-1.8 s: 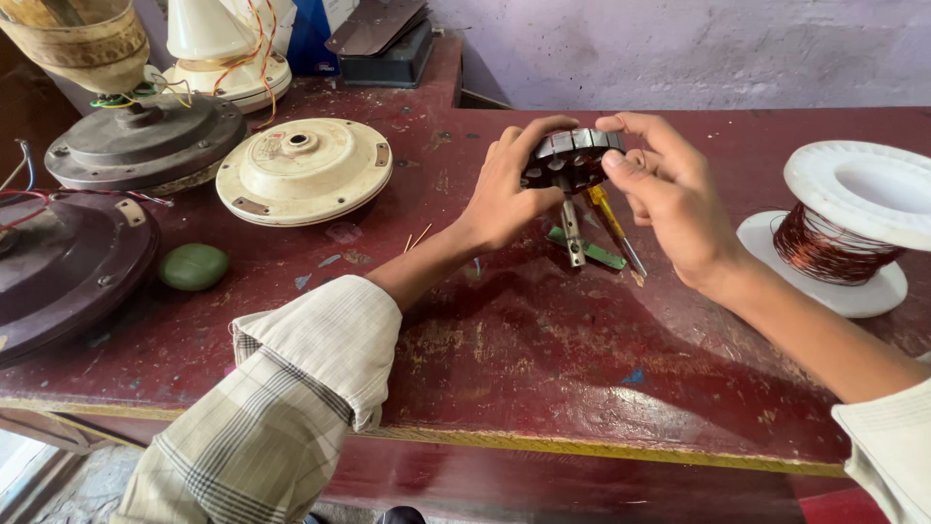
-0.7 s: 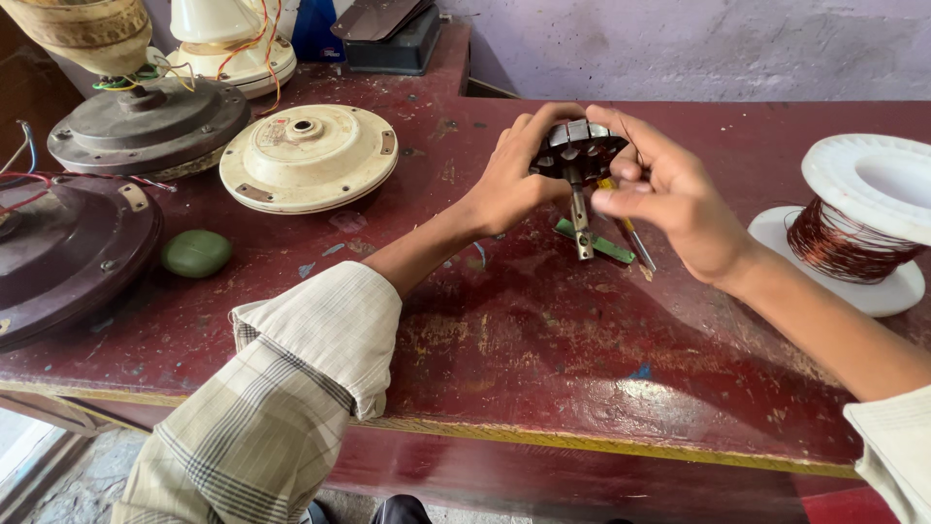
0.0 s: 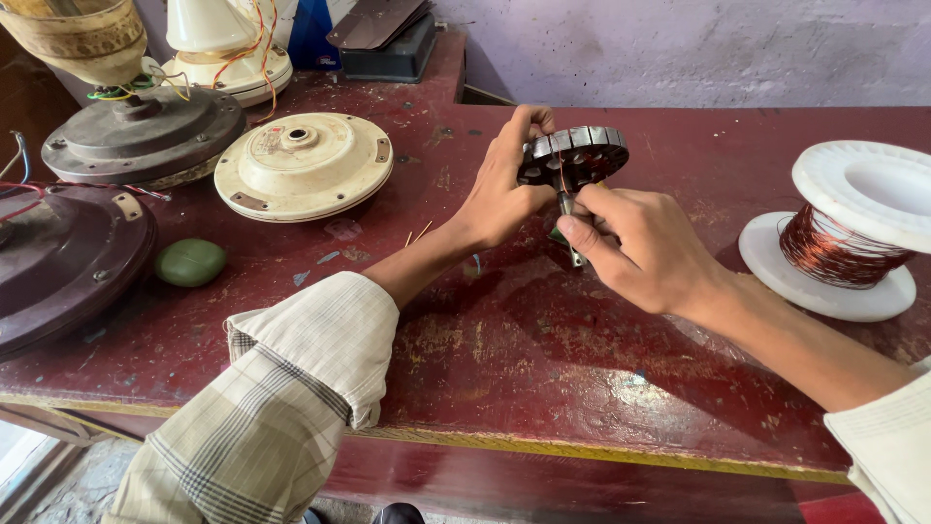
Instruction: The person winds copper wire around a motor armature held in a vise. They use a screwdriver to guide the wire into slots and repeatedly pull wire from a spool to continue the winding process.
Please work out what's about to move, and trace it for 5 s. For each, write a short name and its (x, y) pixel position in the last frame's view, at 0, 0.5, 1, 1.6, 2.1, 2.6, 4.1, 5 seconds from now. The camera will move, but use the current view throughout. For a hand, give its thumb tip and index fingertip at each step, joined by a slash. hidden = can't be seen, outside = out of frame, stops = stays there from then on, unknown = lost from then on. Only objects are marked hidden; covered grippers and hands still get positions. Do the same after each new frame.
thin copper wire strand: (563, 182) (556, 253) (561, 266) (588, 200) (569, 209) (586, 173) stops
left hand: (552, 194)/(546, 127) (548, 186)/(552, 137) (564, 164)/(559, 132) (569, 170)/(550, 144) (564, 169)/(558, 134) (566, 166)/(562, 125) (540, 182)/(588, 137) (558, 165)/(546, 109)
right hand: (566, 229)/(588, 243) (573, 286)/(610, 309) (576, 315)/(615, 329) (592, 229)/(598, 252) (567, 241)/(565, 248) (609, 188)/(584, 195) (586, 205)/(569, 178) (604, 195)/(585, 190)

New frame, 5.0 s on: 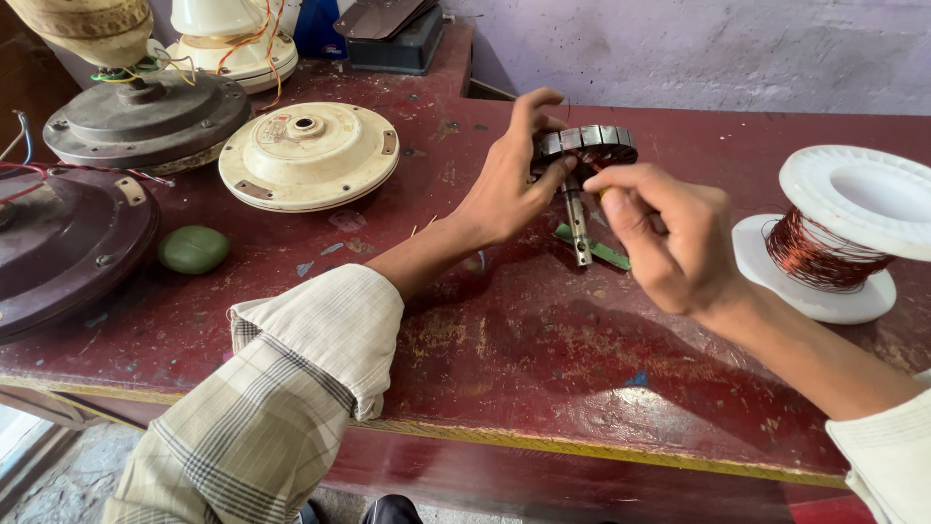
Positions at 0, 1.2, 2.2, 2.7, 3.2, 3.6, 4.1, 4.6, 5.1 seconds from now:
white spool of copper wire: (838, 234) (838, 234) (838, 234) (838, 234) (838, 234) (838, 234) (798, 250) (718, 151) (771, 147)
thin copper wire strand: (594, 169) (576, 289) (528, 286) (576, 250) (568, 250) (589, 216) (586, 251) (627, 331) hidden
left hand: (567, 163)/(555, 106) (559, 151)/(570, 130) (567, 153)/(580, 122) (563, 151)/(571, 125) (572, 209)/(599, 174) (583, 218)/(587, 200) (570, 254)/(529, 249) (618, 221)/(609, 249) (597, 158)/(596, 110)
right hand: (614, 195)/(594, 190) (589, 363)/(632, 365) (546, 250)/(542, 272) (566, 238)/(596, 283) (569, 262)/(610, 302) (591, 235)/(610, 256) (720, 156)/(810, 162) (766, 136)/(770, 115) (765, 132)/(772, 117)

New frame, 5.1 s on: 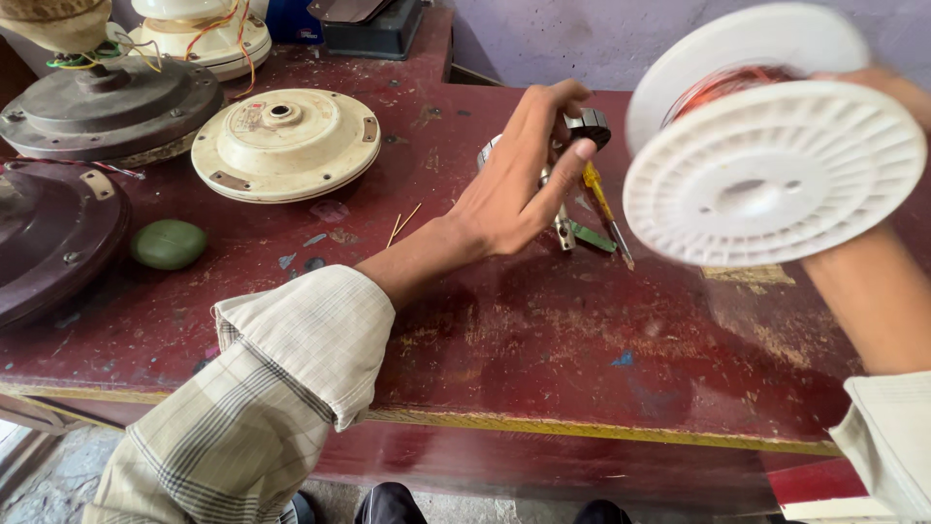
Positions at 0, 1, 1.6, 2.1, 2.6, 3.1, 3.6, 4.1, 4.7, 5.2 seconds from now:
white spool of copper wire: (756, 131) (710, 184) (582, 102) (519, 173) (509, 120) (529, 63) (606, 234) (608, 281) (634, 274) (730, 270)
short copper wire scrap: hidden hidden hidden hidden hidden (606, 191) (665, 228) (692, 134) (679, 153) (730, 144)
left hand: (582, 145)/(580, 96) (522, 120)/(579, 153) (438, 53)/(509, 82) (494, 108)/(480, 134) (480, 122)/(454, 127) (369, 32)/(376, 63) (530, 120)/(544, 125) (575, 181)/(593, 223) (569, 190)/(586, 230) (637, 206)/(647, 232)
right hand: (749, 116)/(756, 101) (587, 214)/(588, 211) (632, 196)/(688, 77) (657, 174)/(638, 193) (594, 210)/(601, 235) (637, 217)/(636, 222) (661, 208)/(687, 182) (738, 99)/(713, 124) (700, 145)/(684, 153) (761, 110)/(756, 112)

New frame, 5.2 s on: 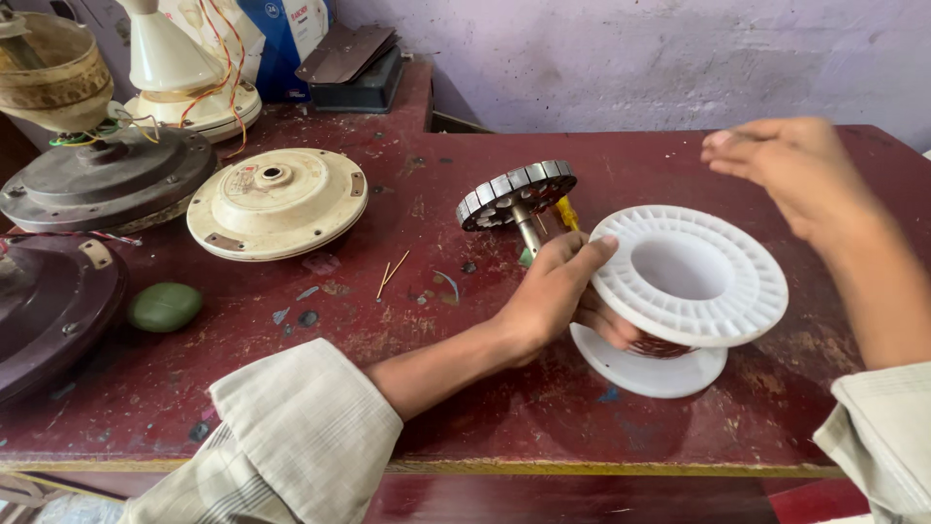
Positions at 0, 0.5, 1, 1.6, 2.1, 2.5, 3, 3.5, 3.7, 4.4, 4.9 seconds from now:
slotted metal motor armature with shaft: (516, 199) (516, 199) (529, 191) (529, 190) (531, 194) (532, 188) (536, 187) (536, 185) (533, 186) stops
white spool of copper wire: (672, 300) (696, 295) (764, 290) stops
thin copper wire strand: hidden hidden (538, 224) (538, 224) (538, 224) (538, 224) hidden hidden hidden (559, 200) (576, 192)
short copper wire scrap: (687, 173) (740, 163) stops
left hand: (606, 234)/(619, 257) (646, 322)/(656, 282) (525, 196)/(512, 164) (524, 198)/(517, 170) (518, 215)/(518, 174) (523, 213)/(519, 169) (529, 190)/(523, 170) (526, 190)/(520, 170) (529, 190)/(518, 171) (525, 186)/(515, 167) (515, 185)/(513, 172)
right hand: (714, 140)/(710, 140) (625, 234)/(626, 210) (688, 226)/(647, 197) (574, 236)/(579, 226) (544, 207)/(531, 162) (562, 196)/(555, 153) (542, 217)/(552, 215) (539, 206)/(560, 203) (545, 196)/(557, 194) (582, 205)/(570, 216) (601, 190)/(599, 219)

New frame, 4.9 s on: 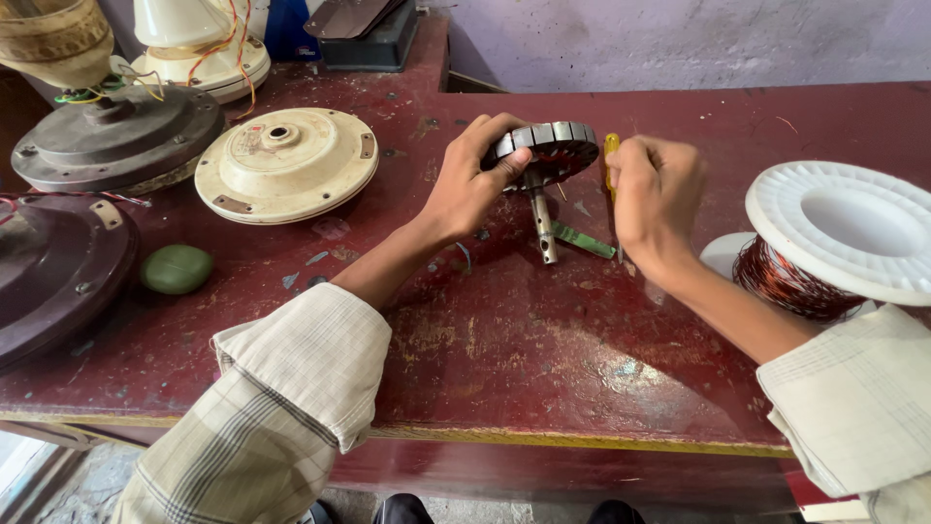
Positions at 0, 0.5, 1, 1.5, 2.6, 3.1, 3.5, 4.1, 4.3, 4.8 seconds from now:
slotted metal motor armature with shaft: (541, 157) (534, 157) (543, 152) (537, 151) (541, 154) (546, 153) (540, 156) (515, 151) stops
white spool of copper wire: (820, 256) (820, 256) (820, 256) (820, 256) (820, 256) (820, 256) (820, 256) (820, 256) (820, 256) (887, 268)
thin copper wire strand: (594, 157) (580, 163) (567, 169) (552, 175) (570, 158) (587, 139) (544, 141) (573, 150) (559, 136) (571, 153)
left hand: (528, 151)/(526, 137) (528, 172)/(526, 131) (531, 176)/(532, 131) (525, 172)/(523, 145) (528, 155)/(533, 128) (537, 157)/(537, 129) (536, 154)/(537, 118) (567, 160)/(574, 166) (560, 140)/(549, 169) (569, 156)/(559, 177)
right hand: (621, 156)/(617, 188) (546, 175)/(550, 105) (584, 149)/(585, 121) (564, 157)/(568, 151) (587, 148)/(595, 162) (607, 104)/(607, 116) (562, 116)/(560, 125) (602, 121)/(593, 143) (675, 84)/(689, 68) (807, 238)/(790, 183)

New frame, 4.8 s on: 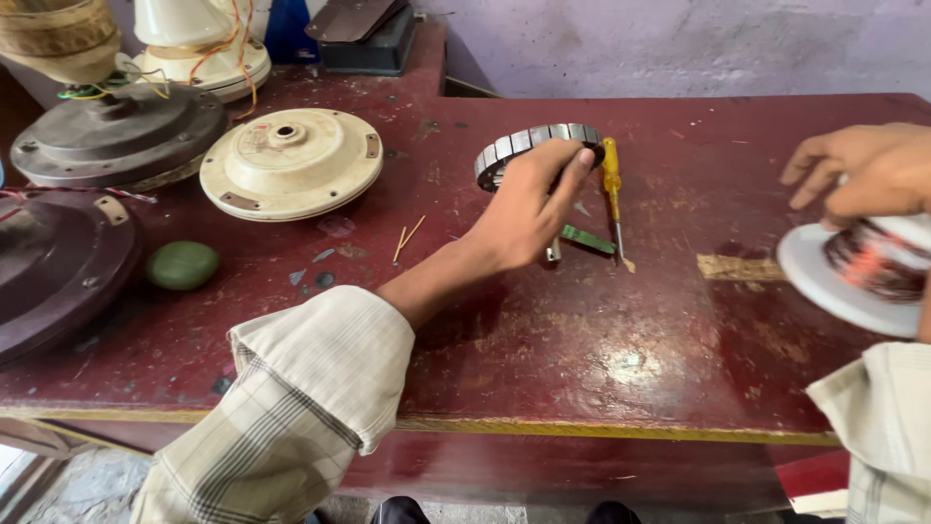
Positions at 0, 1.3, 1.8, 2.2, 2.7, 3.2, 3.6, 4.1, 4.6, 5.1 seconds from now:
white spool of copper wire: (876, 262) (888, 238) stops
thin copper wire strand: (591, 150) (581, 164) (589, 149) (584, 156) (593, 164) (598, 171) (602, 162) (585, 164) (589, 165) (597, 165)
left hand: (585, 154)/(573, 174) (572, 142)/(593, 157) (580, 151)/(590, 156) (582, 159)/(583, 175) (587, 176)/(588, 165) (574, 177)/(594, 169) (595, 171)/(596, 173) (579, 166)/(579, 178) (584, 173)/(573, 186) (588, 174)/(593, 160)
right hand: (801, 235)/(783, 183) (591, 172)/(601, 177) (604, 149)/(618, 128) (607, 149)/(591, 145) (609, 154)/(600, 155) (615, 145)/(608, 137) (614, 148)/(608, 142) (597, 168)/(595, 153) (609, 156)/(602, 161) (608, 164)/(594, 176)

